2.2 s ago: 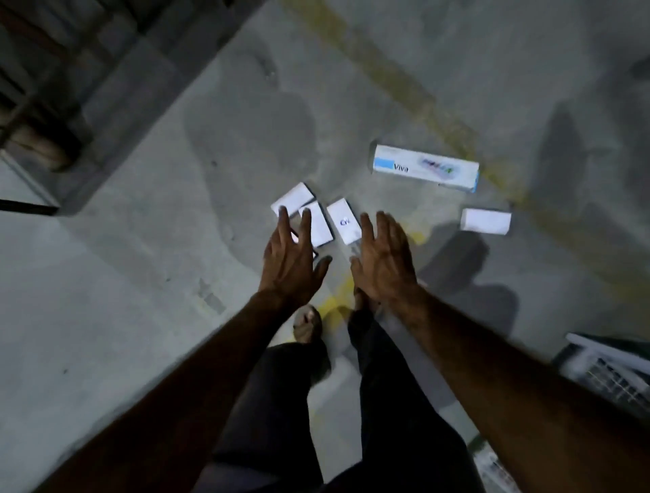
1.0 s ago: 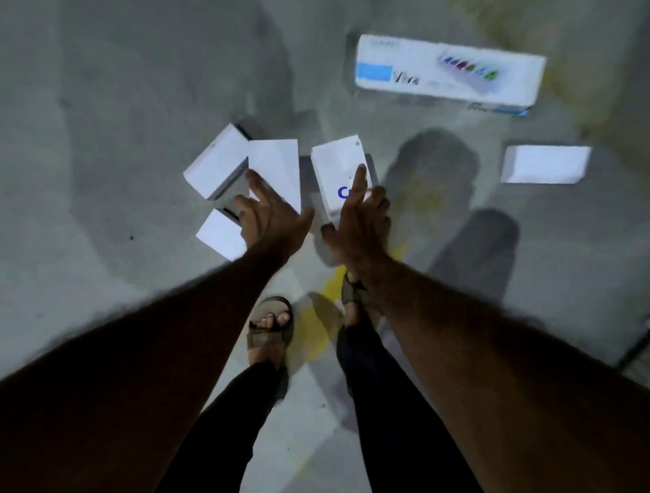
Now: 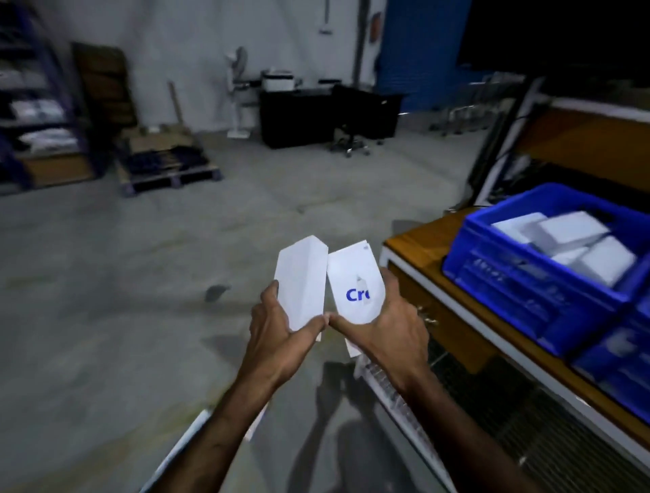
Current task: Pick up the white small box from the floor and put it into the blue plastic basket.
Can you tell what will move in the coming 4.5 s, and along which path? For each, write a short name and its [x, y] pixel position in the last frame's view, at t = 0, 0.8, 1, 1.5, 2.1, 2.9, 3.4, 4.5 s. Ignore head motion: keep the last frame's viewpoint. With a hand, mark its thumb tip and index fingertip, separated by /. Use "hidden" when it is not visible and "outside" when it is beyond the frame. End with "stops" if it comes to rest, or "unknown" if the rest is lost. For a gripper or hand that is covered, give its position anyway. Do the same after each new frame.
plain small white box: [302, 282] [577, 176] [576, 173] [564, 207] [553, 228] hidden hidden hidden
small white box with blue letters: [355, 285] [642, 180] [638, 169] [592, 198] [582, 228] hidden hidden hidden
left hand: [330, 314]/[277, 277] [577, 203]/[548, 169] [579, 194]/[557, 166] [554, 217]/[553, 205] [548, 240]/[537, 231] [566, 190]/[562, 182] [477, 234]/[462, 208] outside
right hand: [322, 314]/[372, 268] [611, 212]/outside [626, 213]/outside [600, 217]/[602, 207] [584, 236]/[589, 242] [578, 196]/[595, 185] [501, 221]/[502, 198] outside

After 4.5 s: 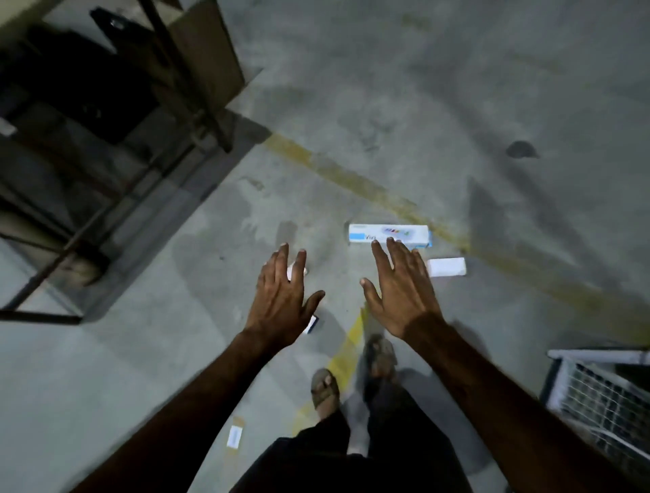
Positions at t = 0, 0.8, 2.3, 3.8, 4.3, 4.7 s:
plain small white box: [295, 271] [295, 271] [449, 175] hidden hidden hidden
plain small white box: [310, 324] [310, 324] [388, 187] hidden outside outside
left hand: [320, 289]/[298, 257] [292, 293]/[267, 288] [387, 210]/[364, 137] unknown
right hand: [366, 279]/[380, 246] [302, 286]/[296, 269] [418, 202]/[497, 174] unknown

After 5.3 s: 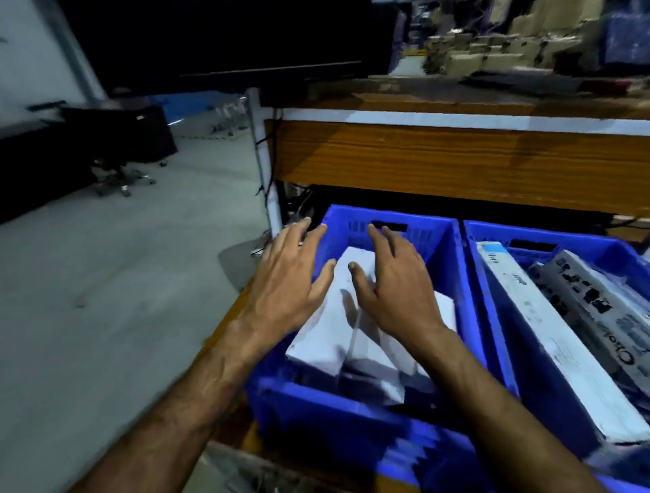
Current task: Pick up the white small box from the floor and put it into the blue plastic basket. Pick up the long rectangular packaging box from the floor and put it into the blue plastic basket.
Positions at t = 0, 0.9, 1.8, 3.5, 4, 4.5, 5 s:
right hand: [352, 264]/[373, 230] outside unknown

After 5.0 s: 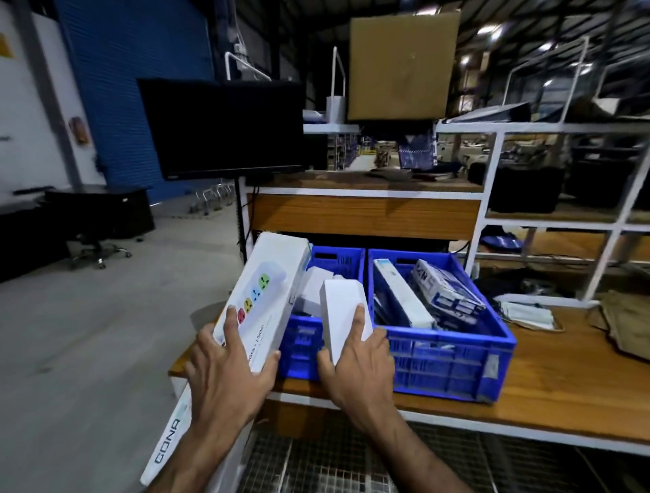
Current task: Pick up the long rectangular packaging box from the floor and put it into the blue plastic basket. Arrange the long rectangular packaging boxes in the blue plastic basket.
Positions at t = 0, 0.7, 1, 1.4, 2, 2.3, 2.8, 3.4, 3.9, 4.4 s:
plain small white box: [346, 315] [335, 265] [332, 265] [336, 270] [344, 272] stops
long white Viva power strip box: [242, 325] [244, 269] [248, 256] [281, 251] [401, 265] [408, 278] [409, 277] [431, 267] [416, 267] [403, 263]
left hand: [281, 349]/[229, 307] [270, 280]/[241, 249] [272, 271]/[246, 241] [303, 260]/[279, 233] [411, 239]/[402, 257] [412, 255]/[405, 271] [411, 280]/[398, 275] [435, 280]/[429, 254] [412, 283]/[397, 270] [407, 276]/[389, 281]
right hand: [323, 344]/[368, 303] [320, 266]/[340, 259] [319, 259]/[339, 259] [329, 258]/[347, 259] [399, 243]/[414, 246] [407, 277]/[414, 276] [416, 275]/[427, 275] [446, 278]/[460, 260] [420, 288]/[432, 272] [408, 277]/[411, 274]

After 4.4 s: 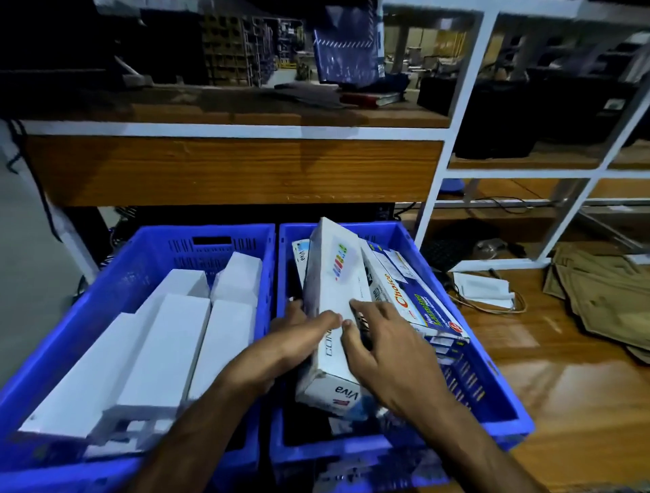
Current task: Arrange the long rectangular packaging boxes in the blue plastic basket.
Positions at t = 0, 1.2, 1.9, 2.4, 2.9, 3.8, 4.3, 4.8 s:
long white Viva power strip box: [335, 310] [381, 315] [455, 392] stops
Choice Lumino extension socket pack: [409, 295] [401, 289] [393, 250] [361, 274] [342, 278] [336, 277] stops
Choice Lumino extension socket pack: hidden hidden hidden [433, 301] [403, 298] [418, 284] [425, 289] [426, 300]
Choice Lumino extension socket pack: hidden [468, 383] [468, 383] [468, 383] [468, 383] [468, 383] [468, 383] [423, 354]
left hand: [343, 317]/[313, 304] [384, 335]/[341, 307] [356, 280]/[377, 287] [364, 280]/[325, 264] [311, 269]/[300, 255] [405, 330]/[402, 314] [370, 331]/[369, 307] [373, 337]/[369, 324]
right hand: [346, 324]/[350, 304] [416, 363]/[406, 293] [389, 318]/[403, 255] [372, 361]/[362, 302] [396, 356]/[391, 308] [399, 326]/[425, 301] [417, 328]/[419, 303] [385, 378]/[386, 350]

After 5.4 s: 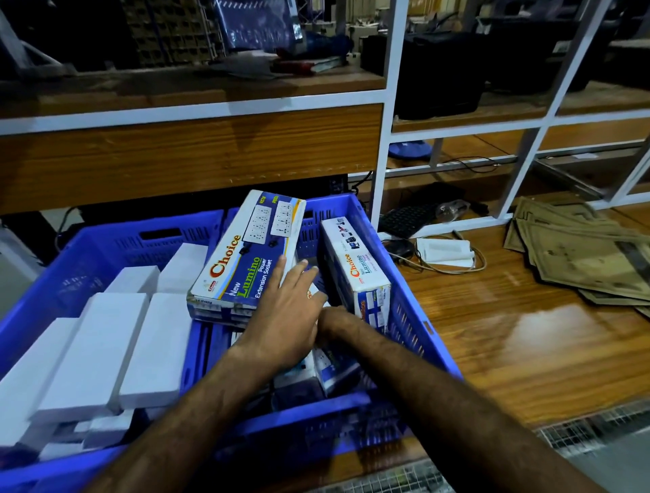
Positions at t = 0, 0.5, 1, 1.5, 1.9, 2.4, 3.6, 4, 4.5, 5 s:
long white Viva power strip box: [297, 378] [298, 342] [294, 330] [292, 327] [291, 325] [302, 373] stops
Choice Lumino extension socket pack: [249, 258] [248, 250] [242, 249] [232, 243] [236, 246] [262, 263] [270, 275] [270, 273] [276, 269] [295, 255]
Choice Lumino extension socket pack: [327, 351] [318, 320] [318, 318] [315, 304] [315, 290] [325, 289] [333, 258] stops
left hand: [322, 313]/[329, 285] [321, 341]/[312, 307] [310, 330]/[307, 298] [313, 320]/[307, 289] [320, 328]/[312, 302] [333, 360]/[327, 296] [338, 320]/[323, 274] [285, 343]/[251, 274] [278, 344]/[249, 282] [298, 329]/[270, 261]
right hand: [316, 345]/[319, 326] [319, 333]/[324, 341] [312, 318]/[336, 310] [311, 308]/[337, 285] [312, 310]/[334, 276] [333, 305]/[334, 301] [365, 299]/[357, 290] [303, 335]/[292, 277] [310, 332]/[288, 282] [324, 324]/[308, 272]

